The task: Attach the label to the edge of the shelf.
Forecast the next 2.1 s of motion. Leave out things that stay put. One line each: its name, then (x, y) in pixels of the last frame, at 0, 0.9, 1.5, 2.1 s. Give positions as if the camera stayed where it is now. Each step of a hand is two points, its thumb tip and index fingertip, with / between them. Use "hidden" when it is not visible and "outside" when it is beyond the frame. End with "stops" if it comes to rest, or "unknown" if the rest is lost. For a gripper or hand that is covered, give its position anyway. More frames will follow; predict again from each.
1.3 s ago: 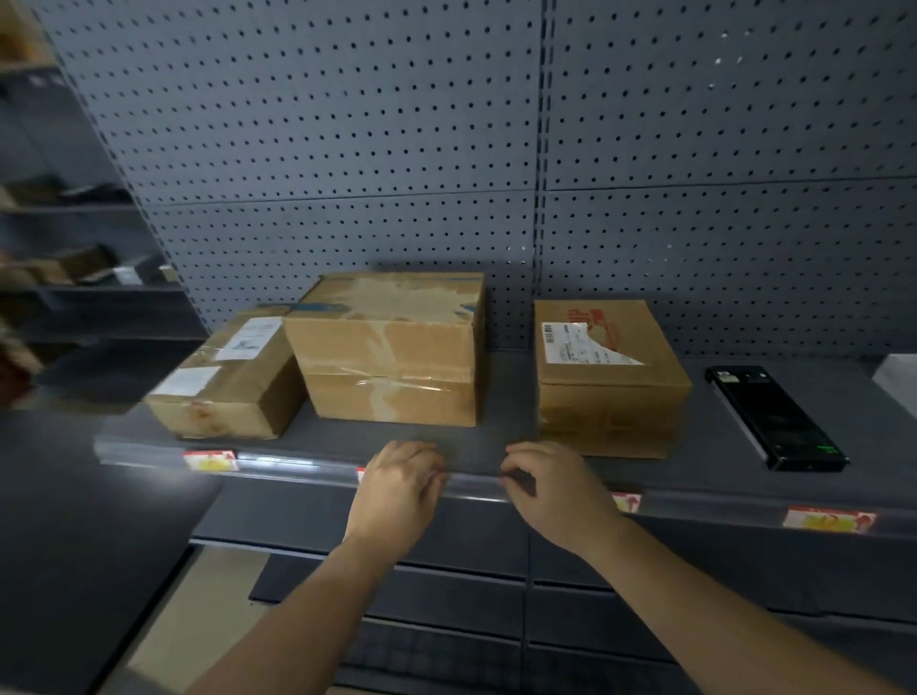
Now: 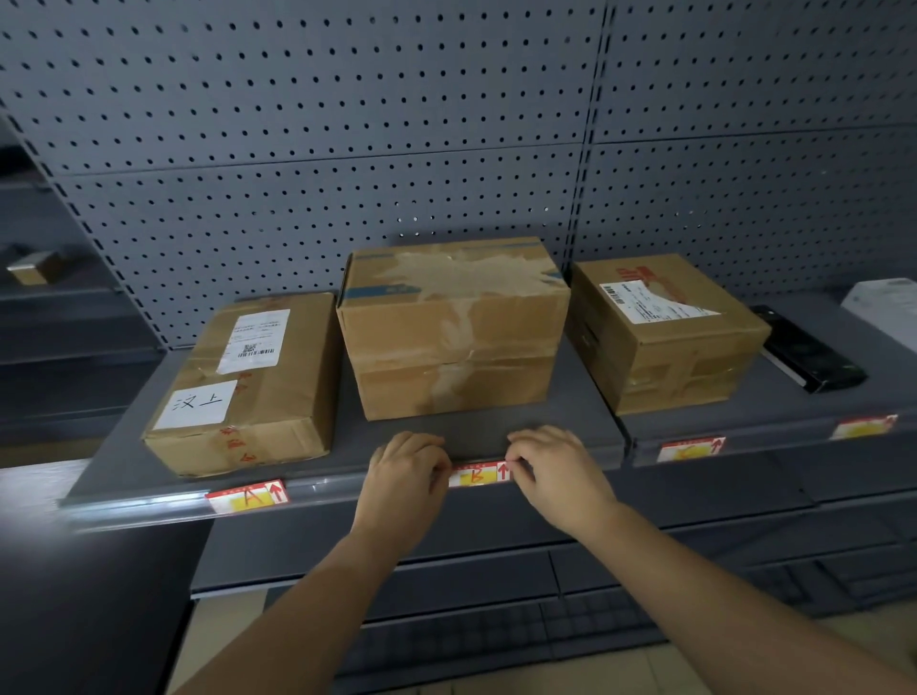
left hand: (445, 472)/(447, 472) (437, 477)/(439, 475) (278, 486)/(281, 474) (198, 510)/(205, 498)
right hand: (513, 462)/(511, 468) (512, 466)/(508, 470) (350, 464)/(345, 457) (253, 489)/(259, 477)

